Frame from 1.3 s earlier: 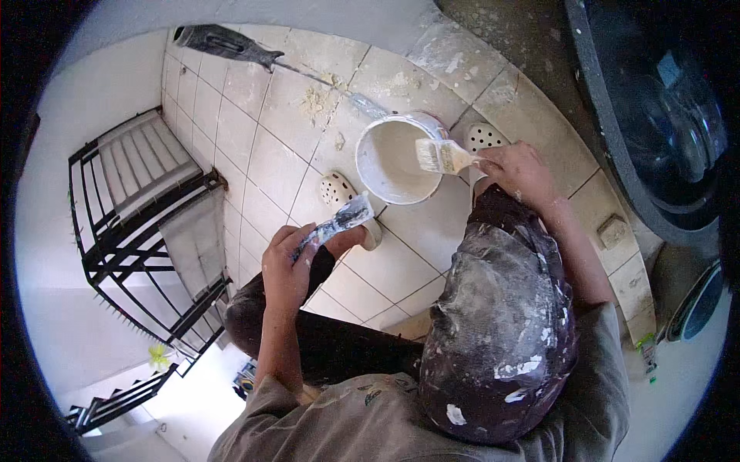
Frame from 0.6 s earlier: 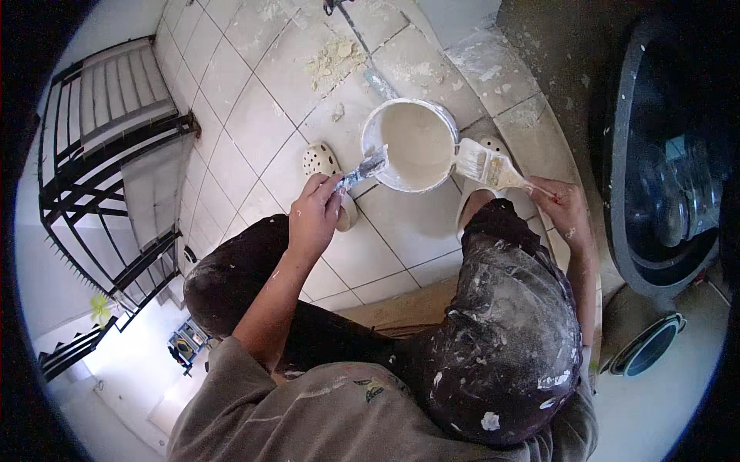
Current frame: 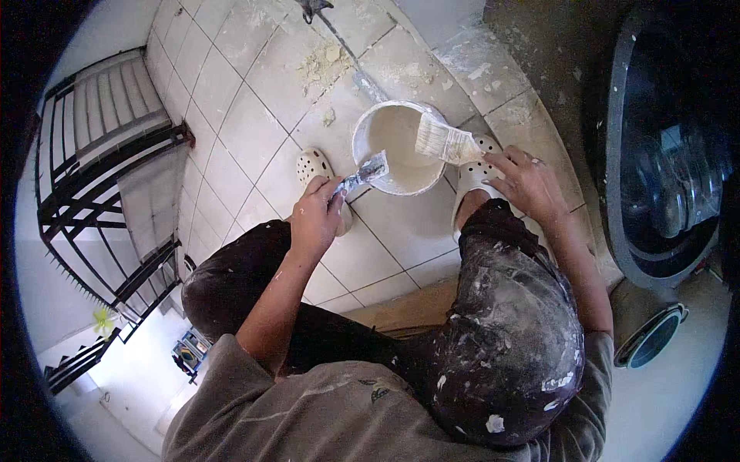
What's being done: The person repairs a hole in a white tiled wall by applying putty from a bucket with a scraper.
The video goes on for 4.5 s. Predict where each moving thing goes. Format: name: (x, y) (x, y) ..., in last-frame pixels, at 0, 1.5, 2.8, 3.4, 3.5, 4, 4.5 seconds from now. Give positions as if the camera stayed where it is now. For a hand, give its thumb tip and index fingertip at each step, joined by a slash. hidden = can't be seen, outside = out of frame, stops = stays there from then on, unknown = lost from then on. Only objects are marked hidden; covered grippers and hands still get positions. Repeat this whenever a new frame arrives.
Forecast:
paintbrush with pale bristles: (456, 146) (525, 70) (499, 43) (513, 37) (484, 37) (515, 34) (498, 65)
right hand: (503, 176)/(489, 157) (527, 99)/(519, 96) (500, 61)/(492, 60) (506, 60)/(503, 59) (483, 56)/(477, 52) (519, 58)/(522, 55) (503, 99)/(505, 82)

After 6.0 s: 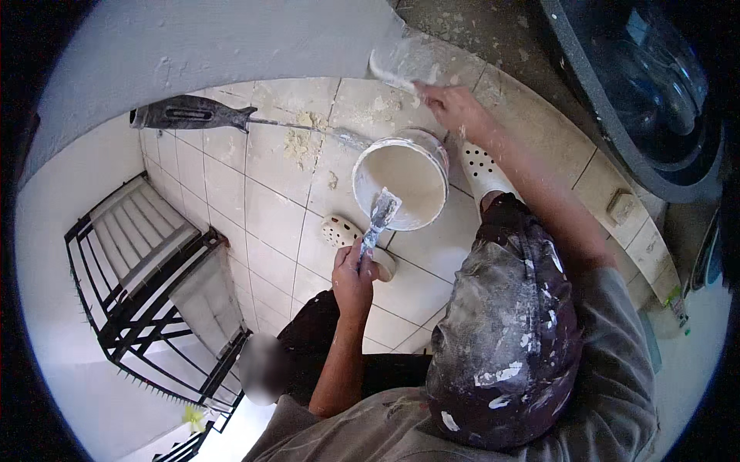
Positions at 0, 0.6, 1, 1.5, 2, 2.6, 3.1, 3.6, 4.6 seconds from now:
paintbrush with pale bristles: (399, 79) (421, 44) (415, 84) (447, 31) (396, 108) (459, 32) (398, 113) (443, 14) (396, 93)
right hand: (426, 103)/(416, 88) (437, 64)/(433, 55) (432, 104)/(425, 94) (455, 56)/(452, 49) (418, 124)/(411, 115) (465, 64)/(463, 47) (430, 126)/(415, 109) (457, 18)/(452, 20) (419, 110)/(415, 94)

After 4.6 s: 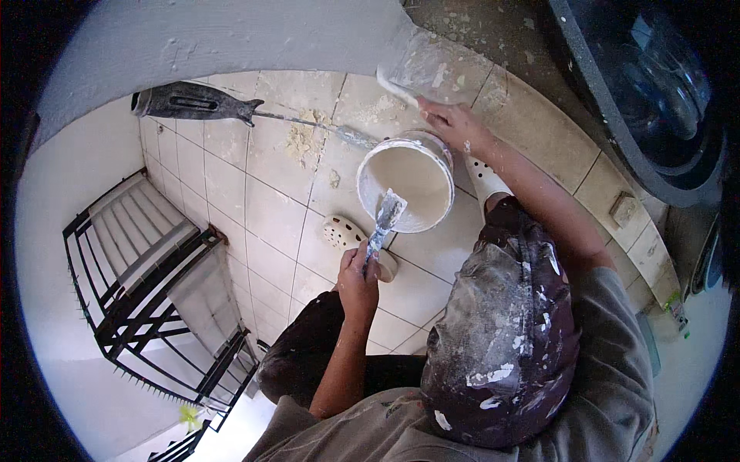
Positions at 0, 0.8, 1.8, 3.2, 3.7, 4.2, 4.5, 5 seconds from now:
paintbrush with pale bristles: (401, 92) (405, 100) (482, 7) (442, 35) (440, 56) (409, 106) (454, 26) (369, 103)
putty scraper with blue handle: (383, 225) (386, 224) (398, 223) (401, 227) (400, 228) (402, 228) (397, 227) (387, 222)
left hand: (374, 255)/(367, 240) (374, 257)/(367, 241) (388, 257)/(381, 242) (388, 262)/(383, 247) (389, 261)/(384, 245) (392, 260)/(386, 245) (388, 259)/(382, 243) (379, 230)/(377, 225)
right hand: (425, 110)/(421, 93) (429, 122)/(422, 108) (492, 13)/(496, 9) (451, 57)/(457, 56) (455, 84)/(460, 72) (435, 117)/(430, 103) (473, 54)/(477, 41) (438, 146)/(418, 101)

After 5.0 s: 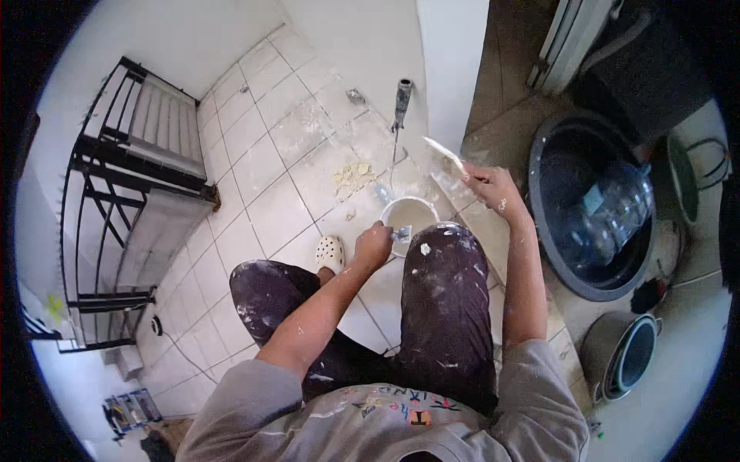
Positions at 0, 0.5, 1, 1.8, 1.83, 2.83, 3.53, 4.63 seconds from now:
paintbrush with pale bristles: (451, 156) (651, 177) (489, 140) (447, 154) (447, 155) (443, 151) (444, 140) (516, 98)
putty scraper with blue handle: (397, 234) (365, 207) (317, 217) (357, 246) (359, 248) (361, 245) hidden (346, 231)
left hand: (390, 236)/(388, 235) (347, 212)/(350, 203) (302, 224)/(303, 217) (346, 246)/(348, 236) (347, 247)/(349, 238) (350, 242)/(353, 231) (344, 259)/(344, 240) (331, 229)/(335, 219)
right hand: (466, 180)/(464, 167) (667, 219)/(664, 183) (500, 149)/(492, 157) (445, 174)/(457, 165) (446, 173)/(457, 165) (446, 168)/(452, 158) (449, 157)/(459, 148) (511, 108)/(512, 106)

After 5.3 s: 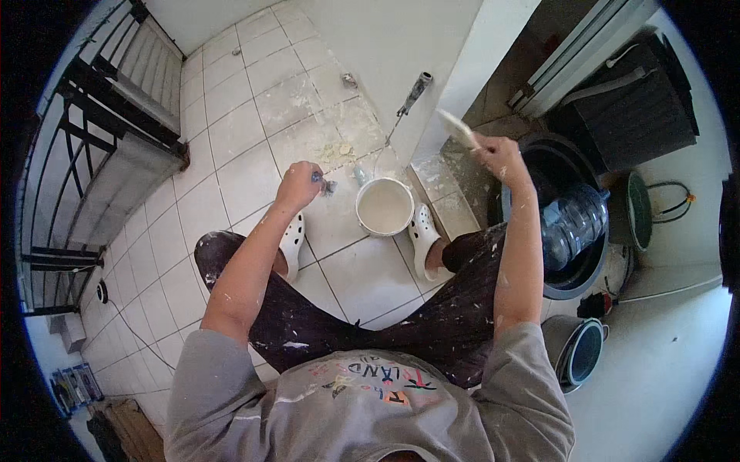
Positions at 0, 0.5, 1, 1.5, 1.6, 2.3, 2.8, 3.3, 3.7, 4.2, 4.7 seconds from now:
paintbrush with pale bristles: (462, 133) (470, 106) (483, 84) (422, 180) (426, 162) (436, 184) (448, 172) (461, 168) (641, 197) (471, 200) (449, 183)
putty scraper with blue handle: (325, 184) (325, 184) (324, 180) (316, 169) (319, 173) (338, 202) (368, 196) (368, 185) (316, 160) (295, 155) (224, 154)
left hand: (320, 182)/(319, 175) (320, 185)/(319, 177) (320, 182)/(319, 174) (310, 173)/(308, 166) (306, 177)/(306, 170) (330, 203)/(330, 198) (356, 194)/(353, 196) (352, 189)/(350, 192) (297, 164)/(299, 169) (276, 162)/(280, 163) (195, 171)/(201, 164)
right hand: (477, 152)/(477, 138) (471, 123)/(473, 114) (490, 117)/(495, 100) (444, 190)/(438, 177) (447, 190)/(441, 175) (450, 200)/(447, 186) (460, 195)/(459, 175) (472, 202)/(479, 180) (617, 251)/(621, 222) (476, 218)/(475, 211) (449, 194)/(447, 193)

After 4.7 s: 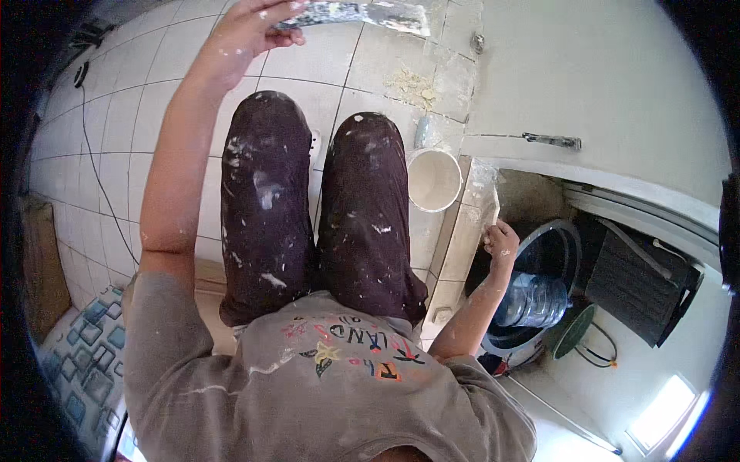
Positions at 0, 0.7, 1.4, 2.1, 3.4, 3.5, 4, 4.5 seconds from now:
paintbrush with pale bristles: (493, 210) (465, 135) (470, 139) (461, 151) (417, 59) stops
putty scraper with blue handle: (347, 14) (343, 53) (332, 61) hidden (342, 20) stops
left hand: (300, 6)/(310, 3) (324, 49)/(329, 48) (310, 59)/(316, 58) (324, 22)/(324, 22) (314, 28)/(301, 16) stops
right hand: (490, 223)/(488, 220) (474, 156)/(474, 156) (484, 156)/(482, 158) (479, 184)/(483, 182) (454, 77)/(460, 74) (479, 88)/(484, 76) (489, 94)/(491, 80) (484, 39)/(492, 40)

